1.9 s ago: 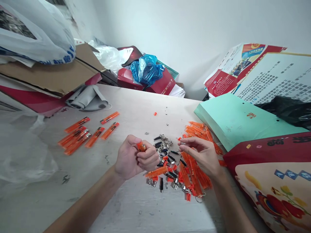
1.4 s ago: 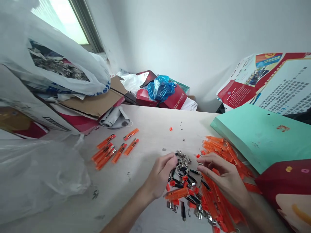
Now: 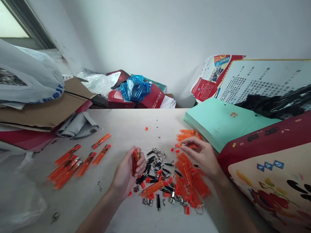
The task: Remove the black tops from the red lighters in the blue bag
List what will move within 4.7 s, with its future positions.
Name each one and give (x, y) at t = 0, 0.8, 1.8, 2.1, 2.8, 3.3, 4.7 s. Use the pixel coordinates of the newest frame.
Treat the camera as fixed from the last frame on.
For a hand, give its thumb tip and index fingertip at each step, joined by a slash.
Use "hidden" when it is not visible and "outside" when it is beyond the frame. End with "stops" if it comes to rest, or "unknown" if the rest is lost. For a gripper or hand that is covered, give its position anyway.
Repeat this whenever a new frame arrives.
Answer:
orange lighter: (135, 161) (124, 154) (135, 161) (140, 164) (152, 176) (153, 177) (154, 182)
small metal lighter hood: (182, 145) hidden hidden hidden (161, 174) (157, 177) (159, 180)
left hand: (137, 146)/(139, 157) (124, 139)/(128, 149) (138, 145)/(141, 155) (146, 151)/(144, 165) (154, 168)/(154, 180) (156, 175)/(158, 171) (160, 179)/(163, 175)
right hand: (182, 146)/(182, 145) (168, 182)/(168, 180) (191, 138)/(192, 135) (188, 140)/(189, 136) (157, 179)/(159, 175) (156, 183)/(156, 178) (159, 185)/(158, 180)

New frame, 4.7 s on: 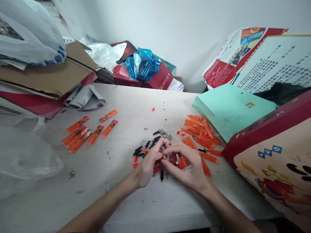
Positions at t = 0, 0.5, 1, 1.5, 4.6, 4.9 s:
orange lighter: (160, 157) (161, 158) (160, 158) (160, 158) (126, 148) (132, 148)
small metal lighter hood: (165, 157) (164, 159) hidden hidden hidden (136, 147)
left hand: (165, 156)/(168, 153) (165, 158)/(168, 153) (166, 163)/(172, 150) (165, 164)/(170, 149) (130, 140)/(132, 141) (136, 147)/(138, 142)
right hand: (165, 161)/(164, 156) (163, 163)/(163, 161) (163, 162)/(163, 161) (163, 161)/(161, 159) (141, 163)/(139, 150) (134, 147)/(130, 146)

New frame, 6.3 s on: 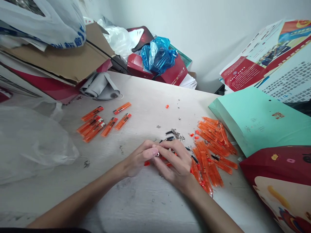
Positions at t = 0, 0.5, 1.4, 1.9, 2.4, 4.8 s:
orange lighter: (155, 156) (155, 152) (155, 146) (153, 151) hidden hidden
small metal lighter hood: (157, 154) (158, 148) (158, 139) (157, 150) hidden hidden
left hand: (160, 150)/(156, 161) (161, 149)/(157, 159) (159, 132)/(158, 149) (154, 137)/(158, 156) (162, 147)/(155, 158) unknown
right hand: (157, 153)/(153, 149) (158, 153)/(153, 151) (159, 143)/(158, 139) (157, 151)/(153, 147) (157, 151)/(155, 150) (274, 226)/(268, 193)

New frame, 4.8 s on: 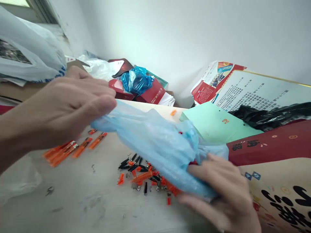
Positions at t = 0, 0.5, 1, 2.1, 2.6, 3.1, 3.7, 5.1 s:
light blue plastic bag of red lighters: (160, 146) (166, 166) (171, 158) (189, 144) (151, 96) (110, 45) (102, 90) (102, 121)
right hand: (181, 191)/(186, 174) (180, 191)/(180, 196) (193, 162)/(195, 139) (251, 120)/(241, 114) unknown

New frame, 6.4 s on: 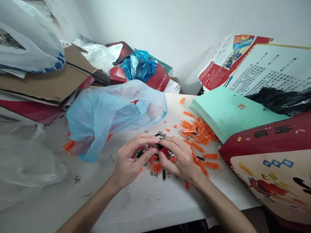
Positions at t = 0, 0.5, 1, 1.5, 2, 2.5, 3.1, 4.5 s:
red lighter with black top: (161, 148) (161, 152) (160, 154) (163, 148) (182, 146) (179, 147) (176, 148) (164, 161)
left hand: (153, 150)/(158, 144) (154, 154)/(158, 149) (158, 157)/(160, 152) (149, 144)/(154, 141) (166, 154)/(174, 152) (166, 152)/(172, 153) (164, 151)/(165, 152) (159, 160)/(162, 161)
right hand: (163, 150)/(156, 146) (161, 154)/(157, 148) (159, 155)/(155, 149) (167, 145)/(165, 146) (182, 135)/(182, 143) (178, 139)/(176, 146) (175, 141)/(173, 146) (165, 159)/(155, 170)

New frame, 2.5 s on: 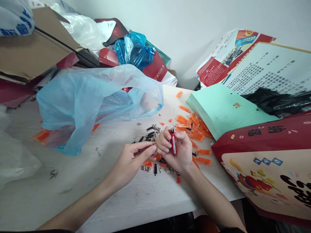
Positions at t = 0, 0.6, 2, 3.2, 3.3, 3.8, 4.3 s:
red lighter with black top: (173, 142) (170, 143) (156, 157) (157, 159) (157, 159) (156, 158) (153, 154)
left hand: (159, 147)/(165, 148) (157, 146)/(158, 147) (150, 156)/(155, 157) (151, 158)/(155, 161) (150, 158)/(154, 160) (150, 157)/(155, 159) (146, 151)/(148, 153)
right hand: (173, 134)/(171, 141) (170, 135)/(167, 141) (157, 155)/(146, 166) (155, 159)/(149, 168) (154, 159)/(151, 168) (155, 161)/(149, 167) (153, 159)/(147, 162)

